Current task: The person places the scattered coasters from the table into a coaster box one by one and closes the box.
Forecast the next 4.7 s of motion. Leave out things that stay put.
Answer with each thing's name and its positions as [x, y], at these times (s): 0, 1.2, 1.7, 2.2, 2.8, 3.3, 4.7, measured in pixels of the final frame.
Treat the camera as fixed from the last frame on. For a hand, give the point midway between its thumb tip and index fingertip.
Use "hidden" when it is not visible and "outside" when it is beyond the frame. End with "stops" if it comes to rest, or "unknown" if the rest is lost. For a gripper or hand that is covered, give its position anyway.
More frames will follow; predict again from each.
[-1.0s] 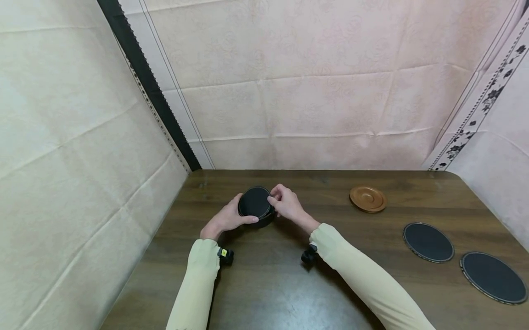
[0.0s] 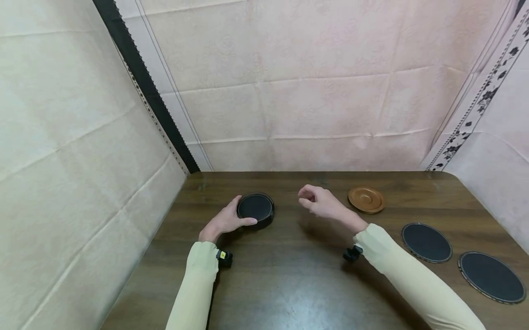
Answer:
black round coaster: [427, 243] [427, 243] [427, 243] [427, 243] [426, 242] [425, 242] [404, 226]
right hand: [297, 199] [366, 214] [398, 220] [413, 228] [425, 232] [425, 233] [404, 209]

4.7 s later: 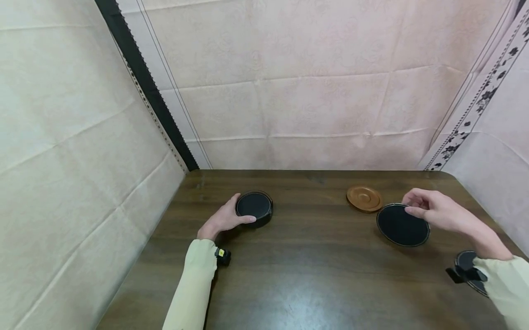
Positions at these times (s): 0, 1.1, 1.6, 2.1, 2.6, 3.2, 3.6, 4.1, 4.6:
black round coaster: [403, 225] [336, 198] [315, 194] [295, 193] [275, 189] [264, 195] [257, 200] [255, 202] [253, 205]
right hand: [403, 208] [346, 188] [327, 188] [306, 189] [286, 186] [273, 191] [268, 197] [265, 201] [271, 207]

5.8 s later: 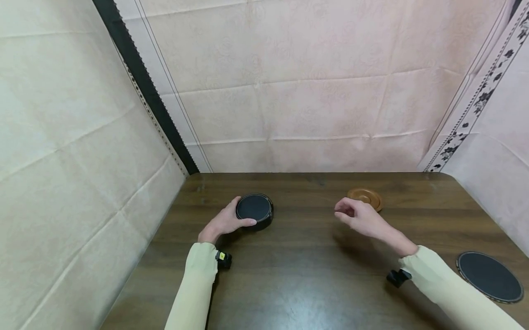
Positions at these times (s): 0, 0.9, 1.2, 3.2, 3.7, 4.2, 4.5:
black round coaster: [490, 277] [490, 277] [490, 277] hidden hidden [482, 261] [460, 247]
right hand: [334, 214] [407, 228] [439, 237] unknown

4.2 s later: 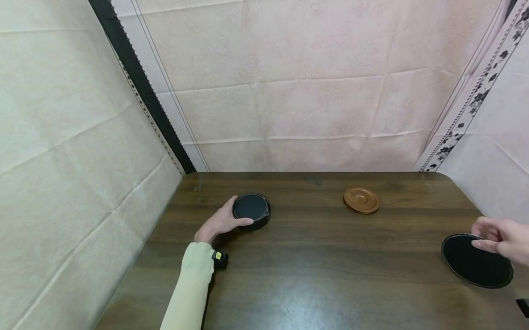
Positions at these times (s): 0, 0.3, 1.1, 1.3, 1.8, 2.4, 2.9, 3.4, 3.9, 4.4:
black round coaster: [477, 260] [455, 247] [380, 219] [365, 215] [338, 208] [301, 196] [278, 199] [263, 199] [255, 200] [253, 204]
right hand: [471, 241] [449, 230] [386, 209] [370, 207] [346, 201] [310, 193] [286, 195] [273, 195] [263, 197] [263, 200]

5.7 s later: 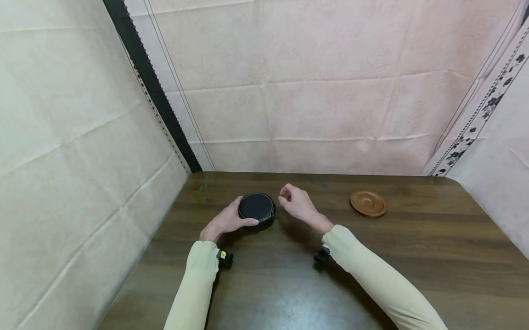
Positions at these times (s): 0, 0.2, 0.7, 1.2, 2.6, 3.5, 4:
brown wooden coaster: [368, 204] [368, 204] [368, 204] hidden [366, 205] [350, 196] [326, 190]
right hand: [278, 198] [287, 198] [317, 196] [346, 195] [375, 204] [358, 185] [336, 181]

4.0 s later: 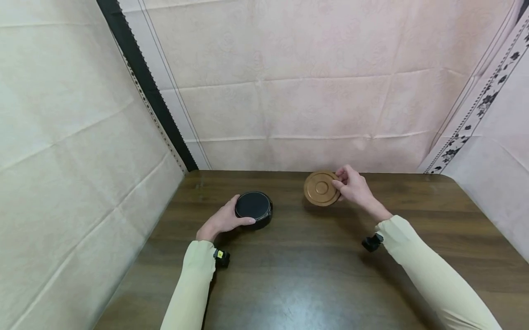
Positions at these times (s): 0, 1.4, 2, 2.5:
brown wooden coaster: [322, 189] [273, 188] [260, 196] [254, 202]
right hand: [332, 179] [284, 182] [270, 190] [264, 197]

